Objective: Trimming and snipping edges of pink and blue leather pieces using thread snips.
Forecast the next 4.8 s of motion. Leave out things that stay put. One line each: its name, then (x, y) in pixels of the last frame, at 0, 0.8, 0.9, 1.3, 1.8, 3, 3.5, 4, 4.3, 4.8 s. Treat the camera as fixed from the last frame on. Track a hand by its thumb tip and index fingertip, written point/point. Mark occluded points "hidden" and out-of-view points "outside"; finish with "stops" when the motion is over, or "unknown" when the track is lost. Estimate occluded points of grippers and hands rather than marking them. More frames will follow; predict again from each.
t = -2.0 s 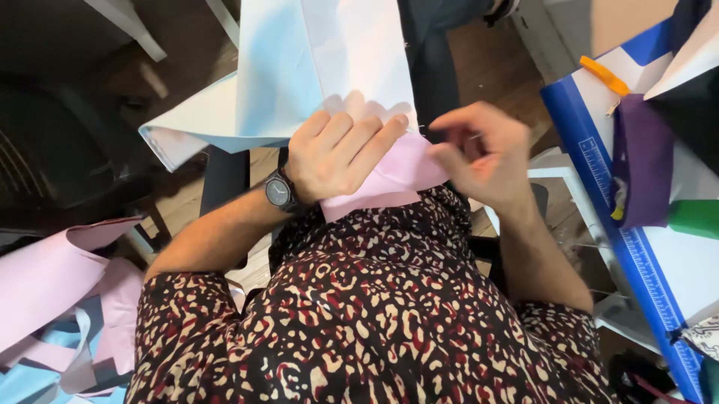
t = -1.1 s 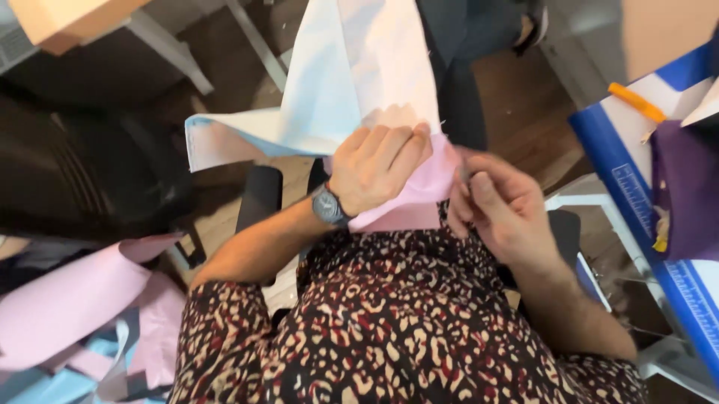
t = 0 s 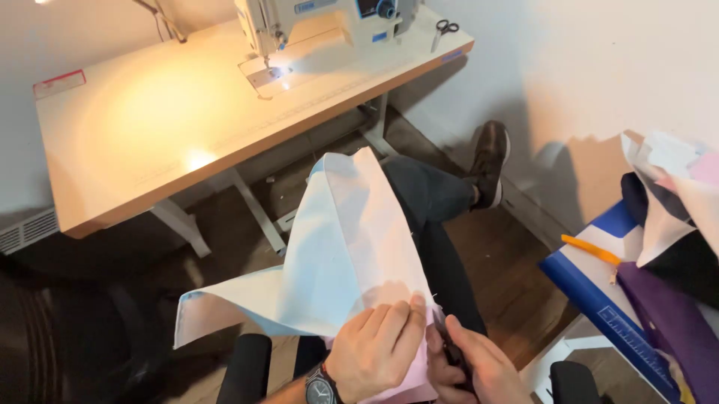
pink and blue sewn leather piece: (351, 264) (365, 241) (364, 242) (360, 250) (353, 239) (360, 254) (364, 259) (360, 263) (361, 264) (362, 256)
black thread snips: (448, 340) (441, 309) (442, 310) (454, 292) (451, 289) (437, 305) (437, 306) (438, 317) (439, 317) (471, 302)
left hand: (409, 315)/(415, 288) (406, 285)/(411, 267) (406, 286)/(413, 267) (411, 284)/(410, 281) (402, 281)/(405, 270) (410, 279)/(407, 268) (408, 286)/(408, 277) (406, 293)/(406, 285) (406, 293)/(409, 287) (407, 289)/(411, 275)
right hand: (450, 317)/(433, 347) (442, 282)/(432, 311) (445, 283)/(435, 313) (464, 275)/(454, 305) (423, 287)/(422, 288) (443, 283)/(431, 311) (442, 287)/(442, 321) (439, 295)/(442, 331) (439, 296)/(445, 331) (441, 298)/(449, 295)

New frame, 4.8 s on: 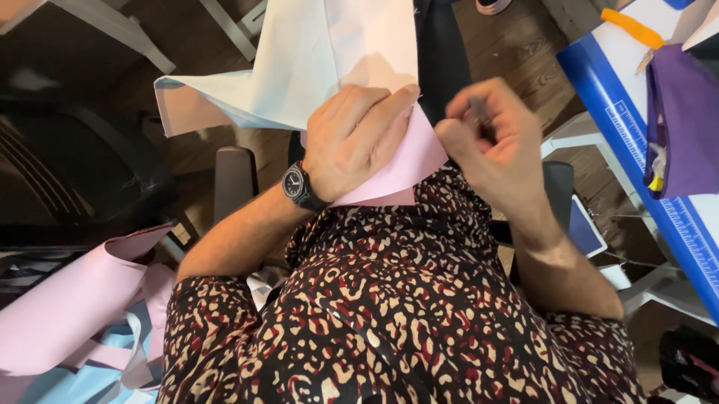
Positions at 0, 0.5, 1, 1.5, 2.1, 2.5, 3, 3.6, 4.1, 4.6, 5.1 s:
pink and blue sewn leather piece: (339, 70) (337, 67) (331, 80) (333, 85) (336, 52) (339, 70) (367, 263) (458, 193) (363, 106) (305, 86) (276, 81)
black thread snips: (481, 121) (457, 125) (456, 128) (451, 138) (440, 110) (495, 23) (587, 41) hidden outside (333, 75) (327, 114)
left hand: (401, 112)/(406, 91) (405, 112)/(409, 103) (399, 116)/(401, 99) (397, 119)/(392, 107) (422, 197)/(396, 68) (306, 52)/(330, 14) (226, 270)/(291, 190) (382, 212)/(383, 204) (291, 108)/(299, 90) (256, 115)/(215, 78) (243, 115)/(212, 94)
right hand: (442, 119)/(453, 115) (418, 128)/(422, 128) (418, 132)/(427, 133) (420, 137)/(427, 142) (438, 125)/(393, 21) (502, 26)/(467, 35) (658, 48)/(594, 23) unknown

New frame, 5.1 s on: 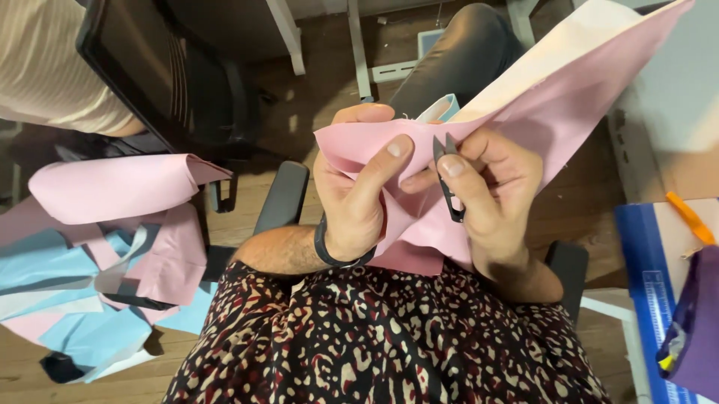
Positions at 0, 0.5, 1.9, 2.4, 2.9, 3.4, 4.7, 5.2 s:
pink and blue sewn leather piece: (433, 140) (428, 142) (436, 151) (434, 153) (436, 151) (444, 154) (438, 149) (441, 154)
black thread snips: (449, 180) (449, 175) (450, 184) (449, 186) (450, 185) (482, 174) (455, 186) (457, 190)
left hand: (396, 146)/(384, 121) (400, 153)/(387, 131) (405, 157)/(394, 142) (406, 158)/(395, 142) (407, 157)/(397, 142) (416, 157)/(405, 147) (407, 146)/(397, 130) (411, 152)/(401, 131)
right hand: (446, 159)/(451, 178) (450, 156)/(450, 173) (453, 158)/(458, 175) (452, 164)/(455, 181) (452, 163)/(459, 178) (499, 155)/(500, 154) (455, 164)/(465, 181) (463, 164)/(468, 180)

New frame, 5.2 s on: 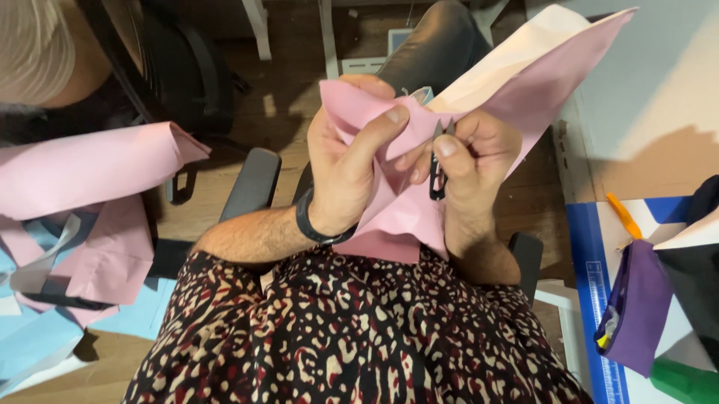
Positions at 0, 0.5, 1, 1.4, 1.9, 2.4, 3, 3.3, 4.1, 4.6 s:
pink and blue sewn leather piece: (427, 121) (427, 123) (424, 121) (433, 123) stops
black thread snips: (439, 160) (441, 158) (439, 163) (457, 161) (446, 161) (447, 164) (449, 166) (458, 161) (452, 169) (461, 167)
right hand: (447, 133)/(449, 151) (443, 133)/(449, 154) (443, 136)/(450, 158) (494, 120)/(478, 136) (451, 130)/(456, 153) (451, 136)/(455, 156) (457, 135)/(464, 157) (465, 123)/(465, 147) (473, 129)/(476, 151) (488, 121)/(482, 144)

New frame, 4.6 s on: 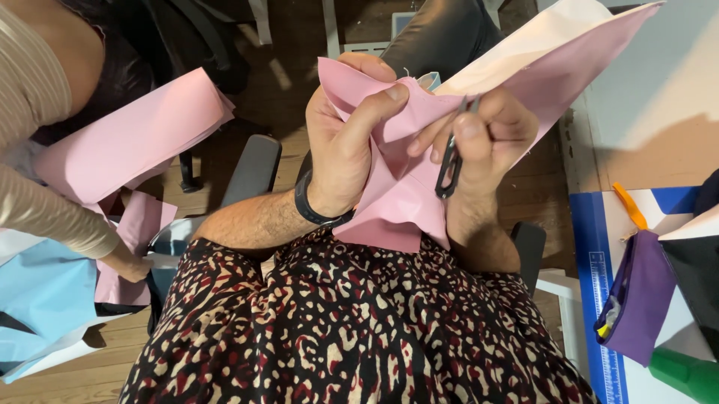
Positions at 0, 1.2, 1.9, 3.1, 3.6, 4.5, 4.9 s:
pink and blue sewn leather piece: (429, 109) (422, 111) (420, 109) (413, 112) (413, 102) (422, 143) (424, 150)
black thread snips: (454, 155) (440, 158) (445, 156) (439, 138) (469, 114) (456, 79) (483, 98)
left hand: (393, 94)/(385, 78) (387, 92)/(379, 78) (383, 91)/(374, 86) (377, 96)/(371, 81) (375, 85)/(373, 75) (397, 91)/(398, 52) (407, 101)/(399, 97)
right hand: (480, 106)/(475, 130) (455, 123)/(458, 143) (459, 119)/(460, 136) (458, 110)/(455, 123) (491, 90)/(476, 100) (418, 99)/(449, 87) (439, 123)/(477, 110)

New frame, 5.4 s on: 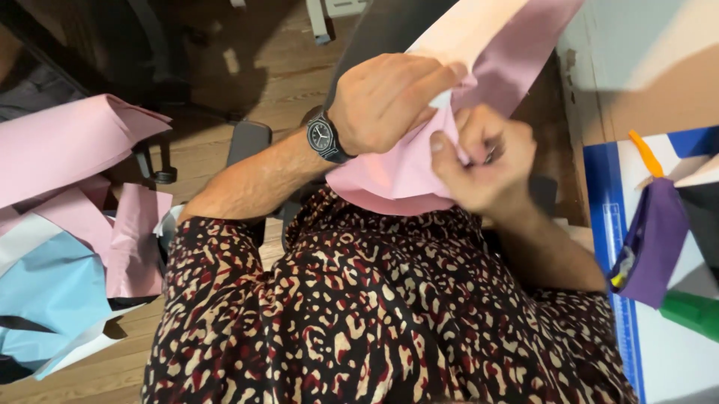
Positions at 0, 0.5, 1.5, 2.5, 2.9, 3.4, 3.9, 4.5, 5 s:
pink and blue sewn leather piece: (444, 112) (440, 132) (456, 122) (467, 130) (475, 133) (469, 136) (445, 129) stops
black thread snips: (492, 148) (466, 202) (482, 153) (507, 167) (492, 196) (471, 216) (510, 154) (480, 187) (487, 188)
left hand: (430, 93)/(449, 62) (437, 123)/(436, 101) (433, 150)/(444, 129) (434, 150)/(452, 138) (438, 148)/(448, 144) (439, 150)/(451, 139) (423, 137)/(404, 142) (413, 141)/(427, 130) (419, 140)/(420, 132)
right hand: (434, 141)/(477, 162) (429, 170)/(461, 197) (489, 152)/(517, 153) (495, 171)/(529, 155) (477, 176)/(486, 163) (479, 178)/(474, 160) (453, 155)/(474, 138) (470, 147)/(474, 146) (471, 151)/(472, 131)

